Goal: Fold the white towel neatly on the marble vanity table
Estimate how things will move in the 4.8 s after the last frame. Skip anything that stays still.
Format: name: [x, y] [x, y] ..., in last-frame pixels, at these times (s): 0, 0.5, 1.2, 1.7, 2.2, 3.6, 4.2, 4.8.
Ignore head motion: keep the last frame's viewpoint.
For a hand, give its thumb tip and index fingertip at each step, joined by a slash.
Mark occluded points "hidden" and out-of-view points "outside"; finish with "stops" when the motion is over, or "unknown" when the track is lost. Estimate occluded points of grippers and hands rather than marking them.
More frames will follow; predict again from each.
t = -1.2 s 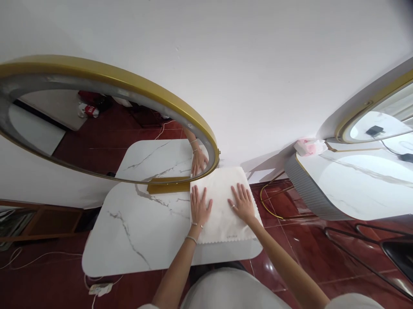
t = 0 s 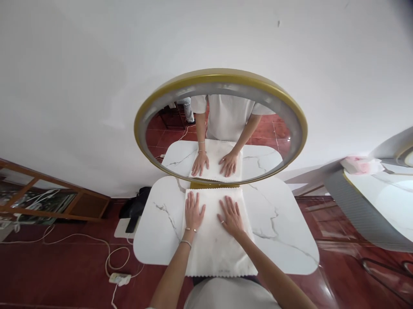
white towel with scalloped edges: [217, 230] [223, 230] [191, 231] [197, 234] [177, 211] [177, 201] [176, 233] [173, 213]
left hand: [204, 204]/[198, 192] [220, 247]/[215, 223] [184, 238]/[183, 221] [189, 207]/[187, 195] [173, 191]/[170, 181] [166, 209]/[165, 197] [160, 252]/[160, 235] [160, 204]/[158, 194]
right hand: [220, 213]/[222, 200] [228, 214]/[229, 201] [198, 215]/[199, 203] [203, 217]/[204, 204] [183, 196]/[186, 184] [185, 185]/[184, 184] [172, 247]/[171, 229] [166, 220]/[168, 206]

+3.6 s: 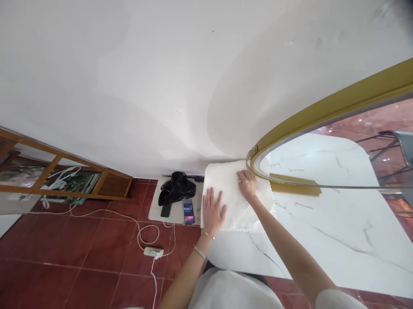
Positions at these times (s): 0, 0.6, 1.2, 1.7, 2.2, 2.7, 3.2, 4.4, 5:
white towel with scalloped edges: [236, 196] [243, 233] [233, 209] [240, 231] [274, 234] [239, 221] [291, 236] hidden outside
left hand: [225, 204]/[223, 190] [227, 251]/[225, 234] [214, 197]/[210, 185] [229, 236]/[226, 217] [265, 237]/[264, 218] [230, 224]/[229, 210] [279, 235]/[276, 219] unknown
right hand: [241, 177]/[237, 175] [239, 247]/[240, 229] [226, 216]/[227, 201] [235, 244]/[235, 226] [266, 240]/[270, 227] [236, 229]/[234, 215] [284, 242]/[283, 227] unknown

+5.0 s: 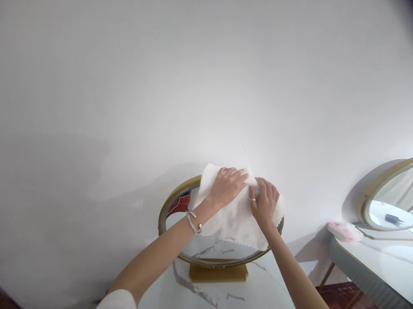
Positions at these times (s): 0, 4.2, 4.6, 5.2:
white towel with scalloped edges: [234, 206] [221, 246] [226, 254] [258, 232]
left hand: [248, 184]/[249, 176] [212, 255]/[212, 238] [220, 264]/[219, 246] [244, 244]/[245, 226]

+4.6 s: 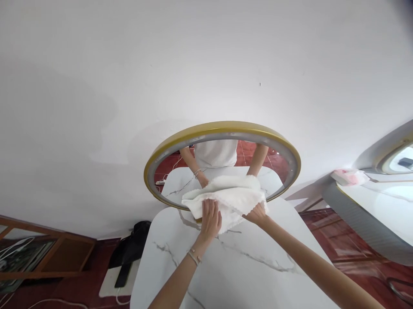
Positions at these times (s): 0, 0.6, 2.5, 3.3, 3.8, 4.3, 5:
white towel with scalloped edges: [225, 206] [260, 190] outside [280, 255] [271, 242] [270, 234] [275, 228]
left hand: [219, 213]/[217, 201] [243, 200]/[246, 184] outside/[218, 303] [249, 232]/[250, 220] [256, 214]/[248, 205] [266, 209]/[263, 200] [265, 207]/[263, 200]

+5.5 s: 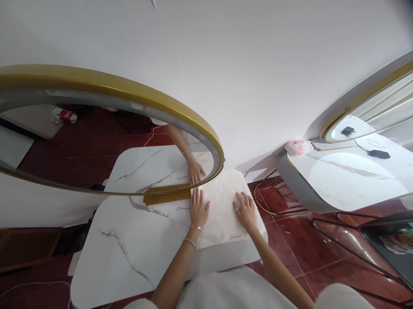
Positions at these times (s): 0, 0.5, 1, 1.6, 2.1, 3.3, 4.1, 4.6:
white towel with scalloped edges: [223, 209] [225, 218] [225, 207] [222, 223] [205, 231] [171, 239] [172, 238] [138, 249]
left hand: [208, 200]/[203, 189] [218, 227]/[213, 211] [219, 217]/[212, 202] [206, 204]/[200, 193] [189, 209]/[180, 197] [167, 256]/[168, 237] [169, 255]/[169, 236] [134, 267]/[136, 248]
right hand: [235, 203]/[237, 194] [233, 219]/[236, 204] [232, 208]/[235, 195] [233, 209]/[235, 201] [211, 217]/[213, 203] [178, 221]/[180, 207] [181, 220]/[185, 205] [147, 231]/[149, 215]

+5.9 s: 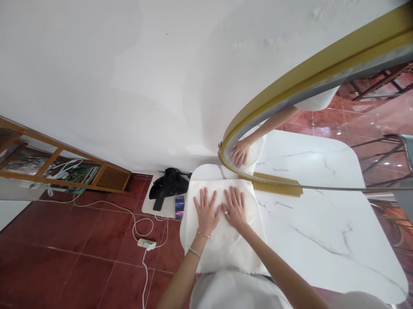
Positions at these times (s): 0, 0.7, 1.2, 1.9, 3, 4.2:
white towel with scalloped edges: [225, 225] [217, 196] [207, 223] [261, 228] [287, 229] hidden
left hand: [219, 204]/[216, 190] [210, 179]/[207, 169] [192, 221]/[187, 210] [247, 219]/[251, 208] [263, 215]/[263, 203] unknown
right hand: [224, 204]/[225, 190] [221, 195]/[218, 186] [202, 255]/[199, 226] [250, 250]/[256, 227] [277, 248]/[276, 232] unknown

